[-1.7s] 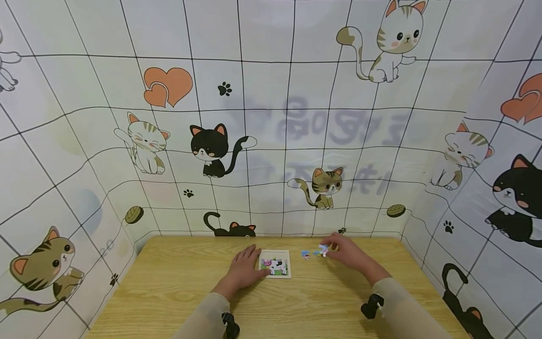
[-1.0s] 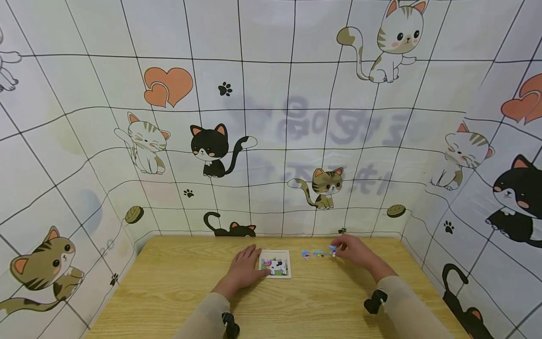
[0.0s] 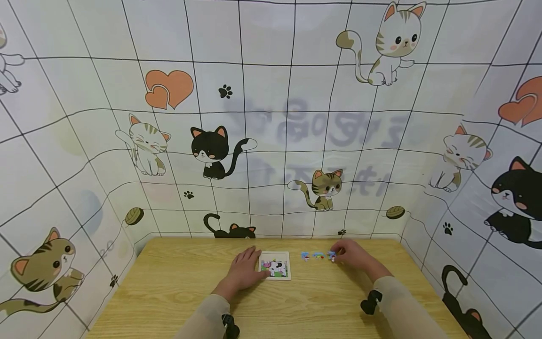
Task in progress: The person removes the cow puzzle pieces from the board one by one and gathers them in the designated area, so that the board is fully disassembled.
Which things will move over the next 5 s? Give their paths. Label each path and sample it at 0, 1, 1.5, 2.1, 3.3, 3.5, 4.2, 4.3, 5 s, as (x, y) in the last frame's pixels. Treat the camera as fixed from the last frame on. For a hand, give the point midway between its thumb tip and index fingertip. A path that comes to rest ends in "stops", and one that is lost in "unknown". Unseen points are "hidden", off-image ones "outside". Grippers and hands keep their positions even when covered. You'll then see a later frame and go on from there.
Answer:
right hand: (336, 255) (337, 256) (337, 255) (314, 251) (270, 262) stops

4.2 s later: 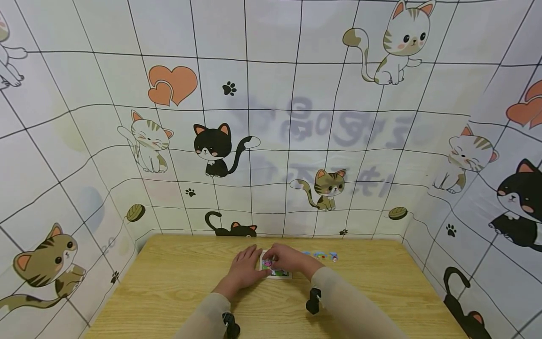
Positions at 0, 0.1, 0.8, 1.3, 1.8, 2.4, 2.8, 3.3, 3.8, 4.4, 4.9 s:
pink cow-snout puzzle piece: (268, 263) (268, 263) (267, 262) (267, 262) (268, 261) (276, 260) (285, 261) (296, 263) (305, 263) (310, 264) (309, 266)
right hand: (270, 264) (270, 264) (269, 264) (269, 263) (270, 262) (277, 261) (286, 262) (298, 263) (307, 264) stops

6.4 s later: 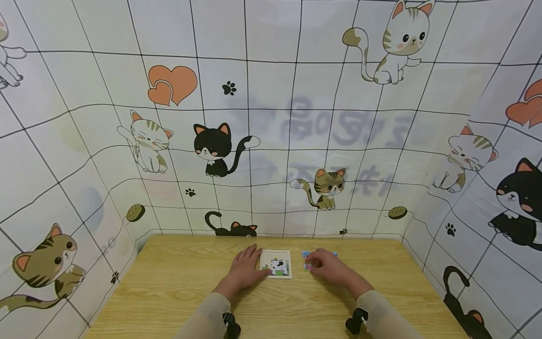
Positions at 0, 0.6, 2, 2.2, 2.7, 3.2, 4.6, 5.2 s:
right hand: (311, 267) (306, 264) (277, 264) (277, 264) (277, 264) (277, 263) (279, 260) (286, 260)

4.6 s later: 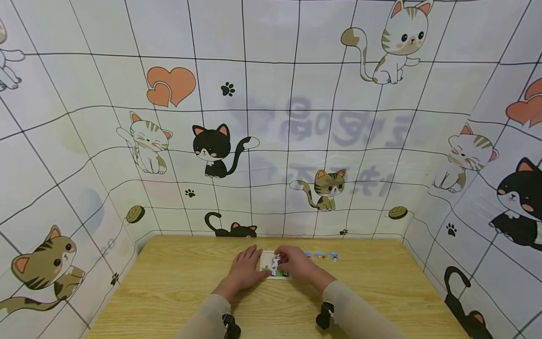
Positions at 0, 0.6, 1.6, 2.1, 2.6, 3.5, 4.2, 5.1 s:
white cow-body puzzle piece: (276, 262) (284, 262) (304, 262) (315, 264) (321, 267) stops
right hand: (279, 261) (286, 261) (307, 261) (319, 262) (325, 264) stops

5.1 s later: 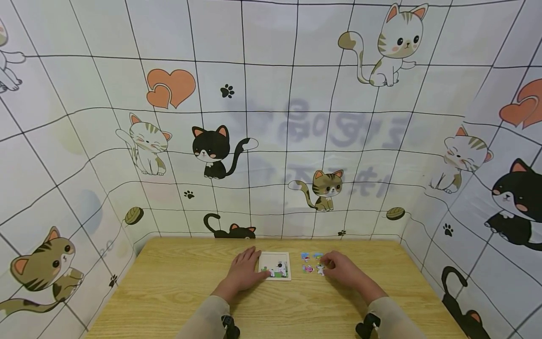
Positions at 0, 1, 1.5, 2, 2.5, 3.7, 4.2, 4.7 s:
right hand: (325, 266) (292, 266) (284, 266) (282, 268) (283, 269) (284, 267) (286, 265) (289, 263)

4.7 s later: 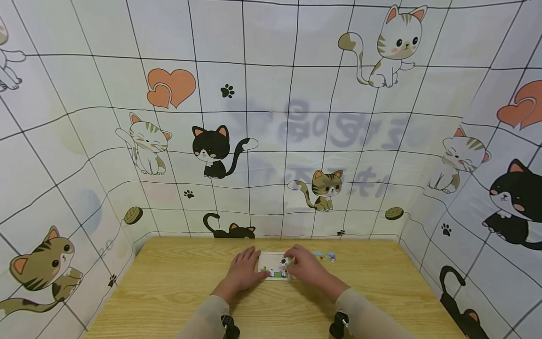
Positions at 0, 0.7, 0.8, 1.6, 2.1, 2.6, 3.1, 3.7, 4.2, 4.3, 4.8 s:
black-spotted cow puzzle piece: (285, 262) (296, 260) (298, 260) (312, 259) (320, 262) (329, 263) (334, 264) stops
right hand: (288, 263) (298, 261) (299, 261) (315, 261) (323, 263) (333, 263) (338, 264) (339, 265) (338, 268) stops

